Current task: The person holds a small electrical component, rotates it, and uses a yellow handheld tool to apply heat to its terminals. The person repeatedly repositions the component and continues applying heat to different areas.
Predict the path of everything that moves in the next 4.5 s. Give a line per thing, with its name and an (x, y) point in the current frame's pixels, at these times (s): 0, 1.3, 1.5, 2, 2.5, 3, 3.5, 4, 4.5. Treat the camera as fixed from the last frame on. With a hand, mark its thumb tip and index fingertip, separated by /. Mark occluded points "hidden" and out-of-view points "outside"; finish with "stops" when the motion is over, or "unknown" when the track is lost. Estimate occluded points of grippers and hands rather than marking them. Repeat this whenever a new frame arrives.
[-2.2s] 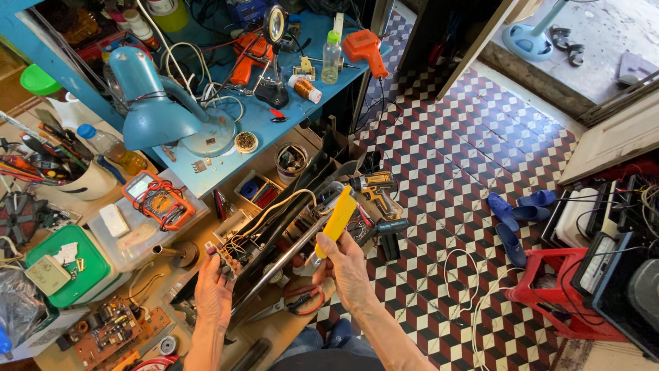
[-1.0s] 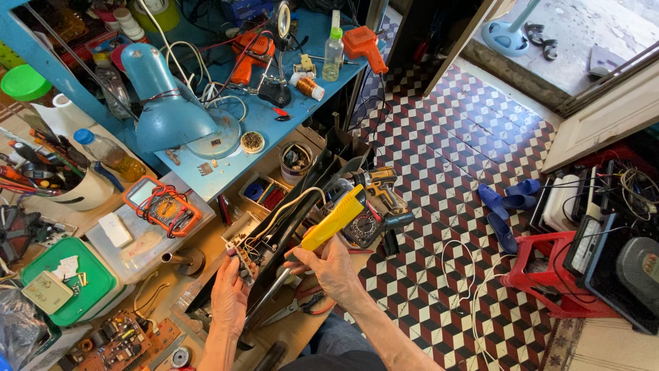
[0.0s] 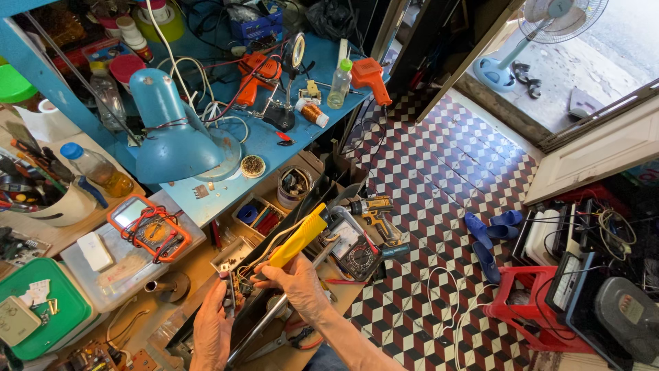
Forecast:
yellow utility knife: (298, 239) (251, 256) (251, 261) (244, 267) (240, 273) (233, 276) (242, 267) (247, 260) (242, 265)
push-button switch assembly with wires: (230, 292) (224, 317) (224, 317) (227, 318) (227, 320) (225, 317) (225, 315) (222, 306) (222, 306)
left hand: (217, 287)/(227, 276) (210, 316)/(223, 301) (212, 316)/(222, 300) (214, 316)/(223, 301) (214, 318)/(224, 302) (213, 318)/(227, 308) (211, 315)/(226, 302) (211, 305)/(222, 290) (211, 302)/(224, 290)
right hand: (267, 265)/(268, 258) (231, 299)/(236, 290) (232, 302)/(236, 291) (229, 305)/(233, 293) (232, 308)/(235, 294) (230, 309)/(229, 297) (231, 304)/(236, 294) (231, 295)/(235, 285) (232, 297)/(233, 288)

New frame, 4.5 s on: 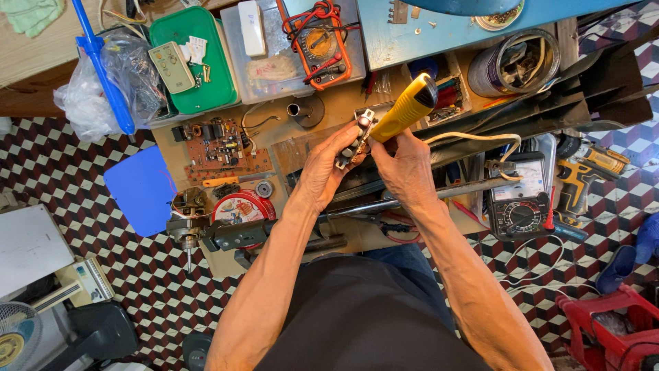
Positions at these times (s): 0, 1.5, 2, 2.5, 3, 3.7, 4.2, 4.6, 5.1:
yellow utility knife: (405, 111) (414, 108) (416, 108) (417, 107) (416, 108) (413, 107) (415, 106) stops

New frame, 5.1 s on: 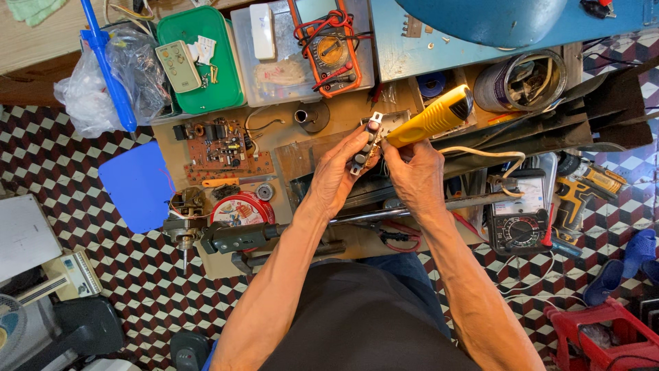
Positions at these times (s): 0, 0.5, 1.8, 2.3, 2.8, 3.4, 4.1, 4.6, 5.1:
yellow utility knife: (429, 118) (427, 119) (431, 122) (430, 121) (434, 135) stops
right hand: (385, 142)/(391, 134) (384, 143)/(390, 135) (384, 144)/(391, 136) (384, 145)/(390, 137) (384, 154)/(391, 146) (385, 156)/(392, 148) stops

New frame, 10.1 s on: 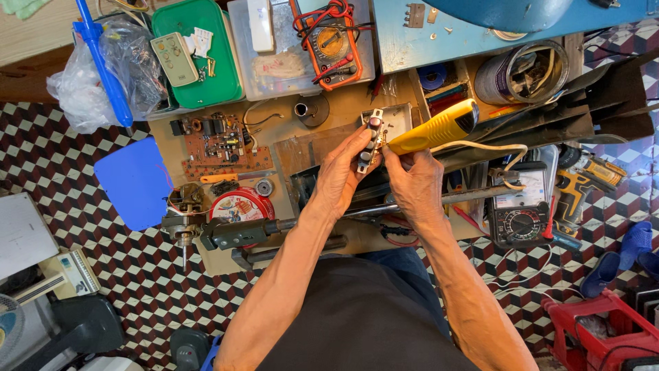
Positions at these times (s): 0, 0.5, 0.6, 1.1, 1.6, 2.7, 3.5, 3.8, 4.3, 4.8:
yellow utility knife: (433, 130) (438, 128) (432, 130) (433, 130) (432, 139) (419, 140) stops

